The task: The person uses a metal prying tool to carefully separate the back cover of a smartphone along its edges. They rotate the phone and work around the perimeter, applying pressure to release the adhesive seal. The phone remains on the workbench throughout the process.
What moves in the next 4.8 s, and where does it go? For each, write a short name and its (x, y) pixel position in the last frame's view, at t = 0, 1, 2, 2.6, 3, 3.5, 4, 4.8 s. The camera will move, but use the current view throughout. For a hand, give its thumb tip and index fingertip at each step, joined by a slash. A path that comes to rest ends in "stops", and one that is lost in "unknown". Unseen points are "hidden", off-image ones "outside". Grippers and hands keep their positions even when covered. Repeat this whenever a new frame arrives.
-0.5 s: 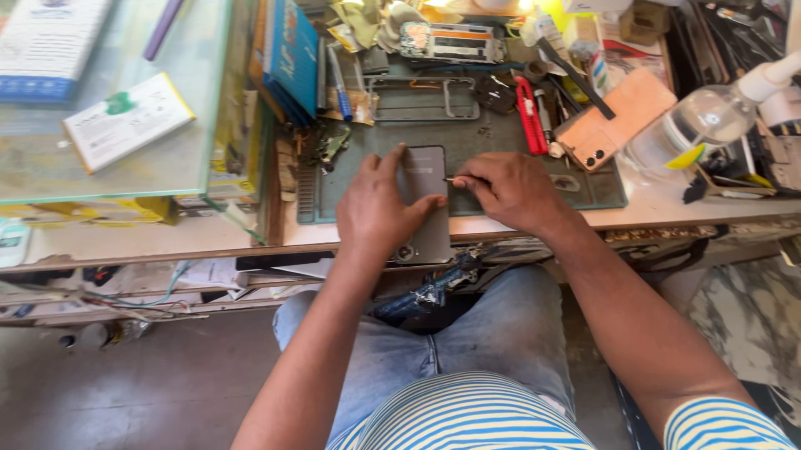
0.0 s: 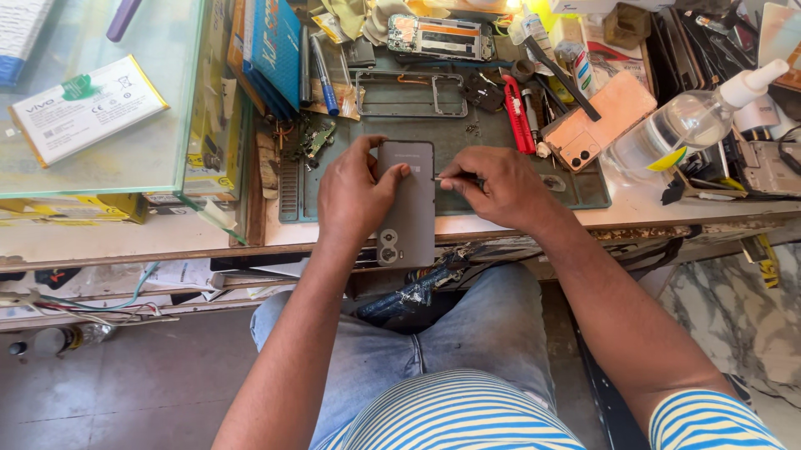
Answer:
thin metal prying tool: (457, 180) (459, 186) (458, 184) (458, 182) (458, 182) (455, 181) (447, 180) (478, 178)
left hand: (406, 170)/(380, 142) (397, 168)/(378, 153) (394, 167)/(377, 154) (393, 164)/(376, 153) (393, 166)/(376, 153) (390, 165)/(375, 153) stops

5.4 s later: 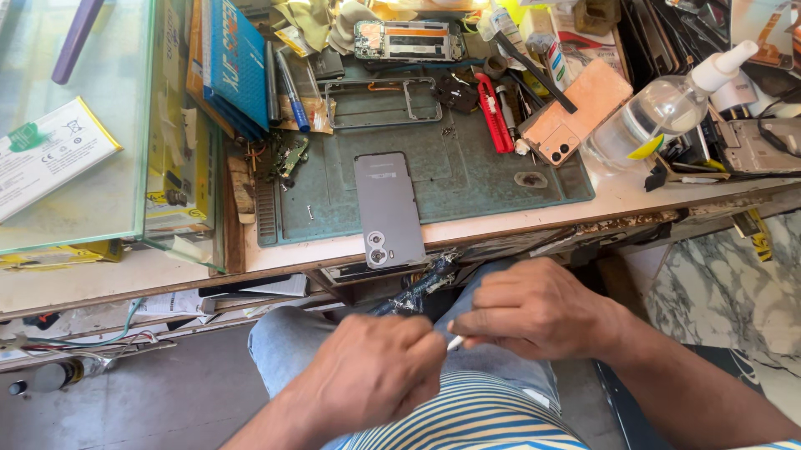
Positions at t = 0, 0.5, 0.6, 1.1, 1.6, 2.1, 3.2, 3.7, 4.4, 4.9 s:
thin metal prying tool: (461, 340) (502, 275) (491, 270) (508, 216) (480, 219) (471, 231) (470, 234) (468, 229) (486, 235) (519, 203)
left hand: (429, 373)/(417, 362) (357, 367)/(351, 363) (377, 363)/(376, 353) (390, 304)/(397, 226) (392, 271)/(409, 212) (398, 269)/(412, 214) (397, 270)/(411, 215) (397, 270)/(410, 215) (418, 234)/(415, 223) (413, 256)/(401, 260)
right hand: (473, 344)/(469, 325) (512, 282)/(510, 267) (497, 276)/(492, 260) (506, 201)/(495, 170) (443, 205)/(441, 189) (438, 220)/(449, 214) (437, 220)/(448, 214) (435, 215)/(445, 210) (446, 246)/(450, 231) (483, 216)/(494, 210)

